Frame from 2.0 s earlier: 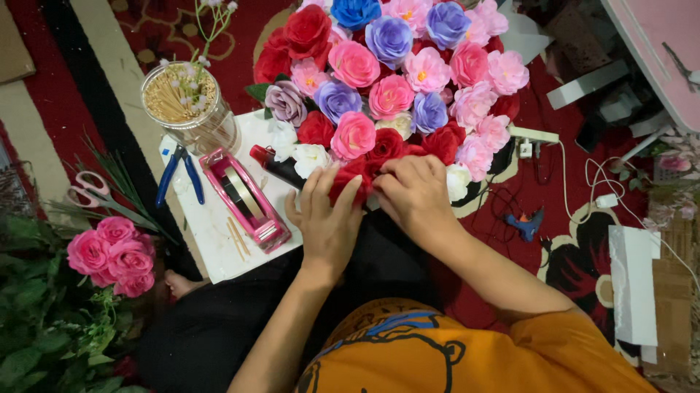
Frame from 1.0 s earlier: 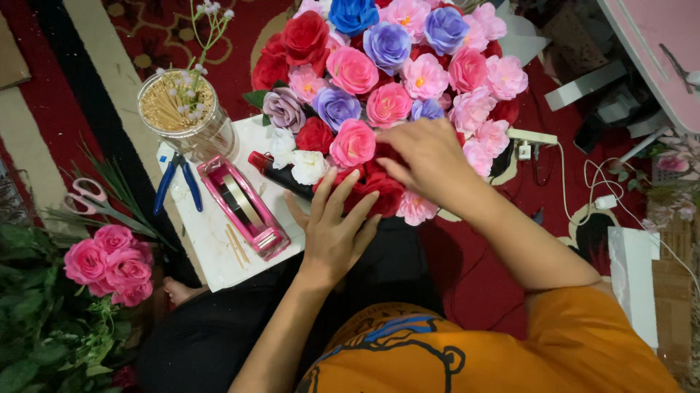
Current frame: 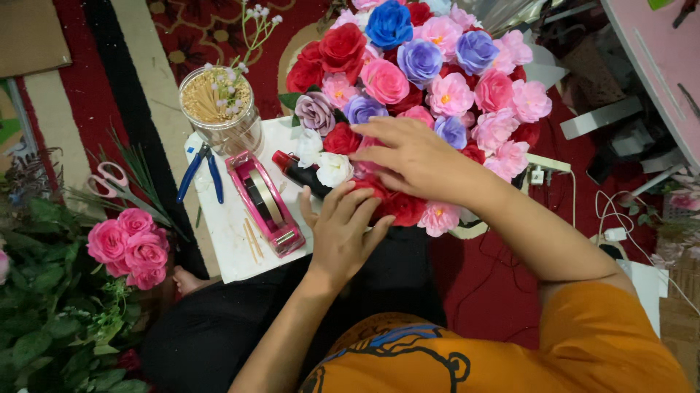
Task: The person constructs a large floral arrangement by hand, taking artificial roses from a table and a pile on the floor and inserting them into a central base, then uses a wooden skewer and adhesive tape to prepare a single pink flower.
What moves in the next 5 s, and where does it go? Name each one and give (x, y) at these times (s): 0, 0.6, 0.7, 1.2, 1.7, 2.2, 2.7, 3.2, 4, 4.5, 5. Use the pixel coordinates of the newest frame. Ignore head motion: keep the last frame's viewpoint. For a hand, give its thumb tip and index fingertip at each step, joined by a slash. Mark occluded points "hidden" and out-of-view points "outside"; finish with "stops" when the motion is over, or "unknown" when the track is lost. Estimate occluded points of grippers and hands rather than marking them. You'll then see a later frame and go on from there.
small pale pink flower: hidden (362, 169) (362, 169) (363, 175) (366, 173) (397, 176) (394, 203) (382, 208) stops
left hand: (396, 218)/(379, 199) (400, 228)/(385, 209) (399, 227)/(385, 206) (393, 230)/(382, 209) (388, 222)/(376, 205) (380, 204)/(372, 196) (360, 193)/(357, 188) (357, 210)/(369, 192) (345, 180)/(340, 156) (348, 188)/(339, 167) (362, 196)/(348, 176)
right hand: (374, 174)/(357, 156) (361, 169)/(366, 163) (357, 167)/(358, 163) (364, 181)/(366, 181) (382, 188)/(374, 183) (410, 189)/(407, 185) (408, 218)/(401, 214) (383, 225)/(379, 218) (441, 211)/(445, 201) (460, 203)/(462, 191) (448, 215)/(463, 194)

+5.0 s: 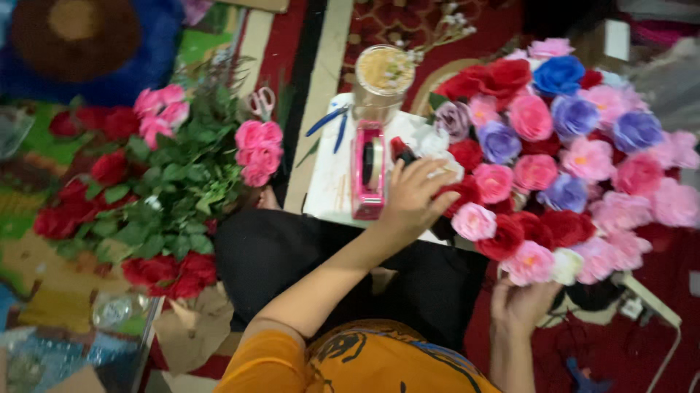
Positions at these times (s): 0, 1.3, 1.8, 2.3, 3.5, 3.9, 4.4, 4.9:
large multicolored flower arrangement: (552, 158) (528, 153) stops
red rose: (465, 154) (465, 154) (485, 200) (485, 208) (506, 195) stops
left hand: (457, 195)/(455, 174) (477, 237)/(478, 213) (473, 251)/(463, 237) (464, 249)/(459, 236) (512, 265)/(522, 229) (521, 269)/(520, 231) (522, 266)/(517, 233) (539, 278)/(540, 233)
right hand: (519, 267)/(545, 256) (534, 211)/(539, 199) (498, 199)/(503, 181) (497, 209)/(497, 192) (536, 219)/(533, 197) (561, 212)/(560, 196) (562, 222)/(553, 208) (553, 241)/(551, 225)

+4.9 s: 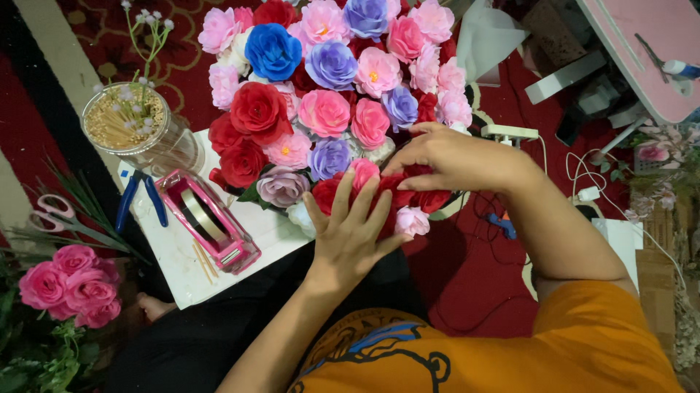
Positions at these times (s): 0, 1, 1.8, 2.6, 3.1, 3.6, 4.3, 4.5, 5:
pale blue flower: hidden (356, 146) (356, 146) (365, 139) (388, 147) (381, 165) (404, 161) stops
left hand: (412, 232)/(388, 190) (408, 234)/(385, 200) (394, 204)/(375, 201) (383, 208)/(372, 197) (397, 216)/(383, 195) (403, 213)/(388, 169) (401, 218)/(382, 180) (400, 218)/(380, 181) (401, 231)/(384, 182)
right hand: (401, 194)/(391, 179) (392, 139)/(400, 135) (391, 151)/(394, 134) (374, 135)/(379, 129) (394, 134)/(390, 132) (385, 167)/(388, 161) (366, 136)/(364, 126) (353, 119)/(344, 106) (375, 137)/(372, 129)

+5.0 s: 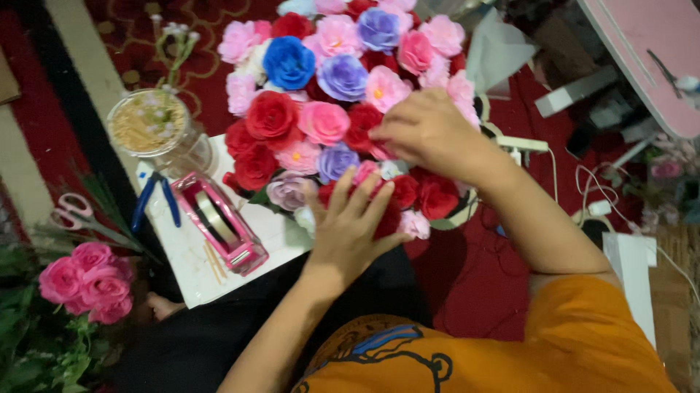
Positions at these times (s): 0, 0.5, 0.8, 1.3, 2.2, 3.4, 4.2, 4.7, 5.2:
large multicolored flower arrangement: (348, 115) (351, 111) (355, 114) (360, 117) (343, 137) (352, 124) (361, 123) (352, 124) (352, 124)
left hand: (406, 236)/(390, 187) (267, 191)/(220, 175) (224, 171)/(259, 163) (223, 192)/(241, 174) (298, 245)/(247, 217) (231, 186)/(261, 166) (288, 227)/(319, 220) (321, 276)/(315, 274) (357, 257)/(336, 233)
right hand: (382, 143)/(378, 135) (443, 203)/(442, 191) (430, 191)/(434, 180) (440, 179)/(444, 165) (521, 155)/(540, 132) (439, 193)/(438, 193) (486, 156)/(489, 155) (549, 160)/(562, 157) (337, 194)/(344, 192)

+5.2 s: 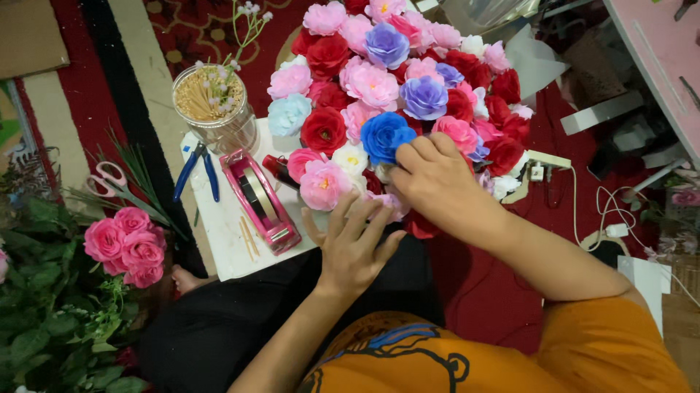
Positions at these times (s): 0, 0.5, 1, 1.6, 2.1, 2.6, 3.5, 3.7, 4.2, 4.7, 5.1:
pink flower with yellow center: (388, 205) (388, 205) (388, 205) (388, 205) (388, 205) (388, 205) (388, 205) (397, 215) (382, 215) (382, 174) (373, 163)
left hand: (410, 231)/(393, 206) (408, 233)/(391, 208) (408, 237)/(389, 216) (369, 211)/(373, 207) (374, 210)/(376, 211) (380, 206)/(384, 218) (368, 209)/(369, 205) (372, 214)/(371, 203) (361, 188)/(367, 187) (365, 196)/(368, 200) (373, 200)/(365, 204)
right hand: (389, 174)/(396, 172) (400, 185)/(411, 180) (367, 189)/(380, 191) (385, 167)/(398, 167) (363, 185)/(378, 189) (364, 171)/(390, 176) (374, 190)/(391, 186) (388, 225)/(396, 202) (387, 225)/(378, 215) (391, 186)/(387, 151) (387, 174)/(390, 139)

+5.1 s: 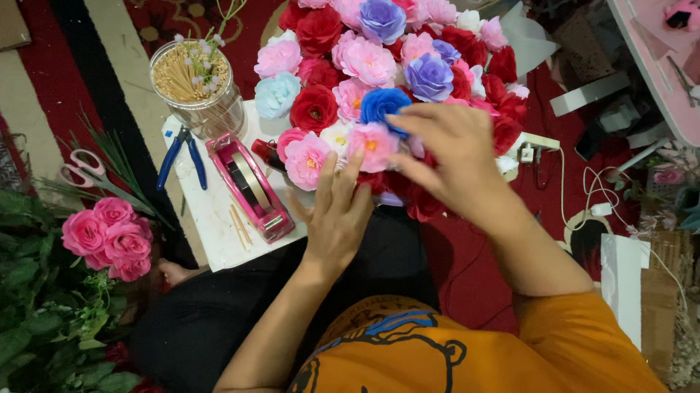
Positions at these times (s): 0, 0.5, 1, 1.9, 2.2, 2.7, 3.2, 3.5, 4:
white flower on a skewer: (396, 156) (396, 156) (396, 156) (396, 156) (399, 161) (402, 169) (419, 183) (479, 193) (510, 287)
left hand: (371, 186)/(362, 190) (360, 187)/(360, 193) (358, 187)/(359, 191) (376, 188)/(373, 179) (387, 170)/(386, 141) (387, 169)/(389, 148) (392, 224)/(393, 208) (377, 206)/(393, 198) (383, 195)/(391, 186)
right hand: (386, 158)/(389, 120) (389, 198)/(405, 191) (382, 198)/(392, 203) (410, 166)/(414, 160) (388, 164)/(402, 158) (403, 183)/(415, 182) (433, 206)/(439, 204) (494, 229)/(499, 218) (531, 313)/(537, 293)

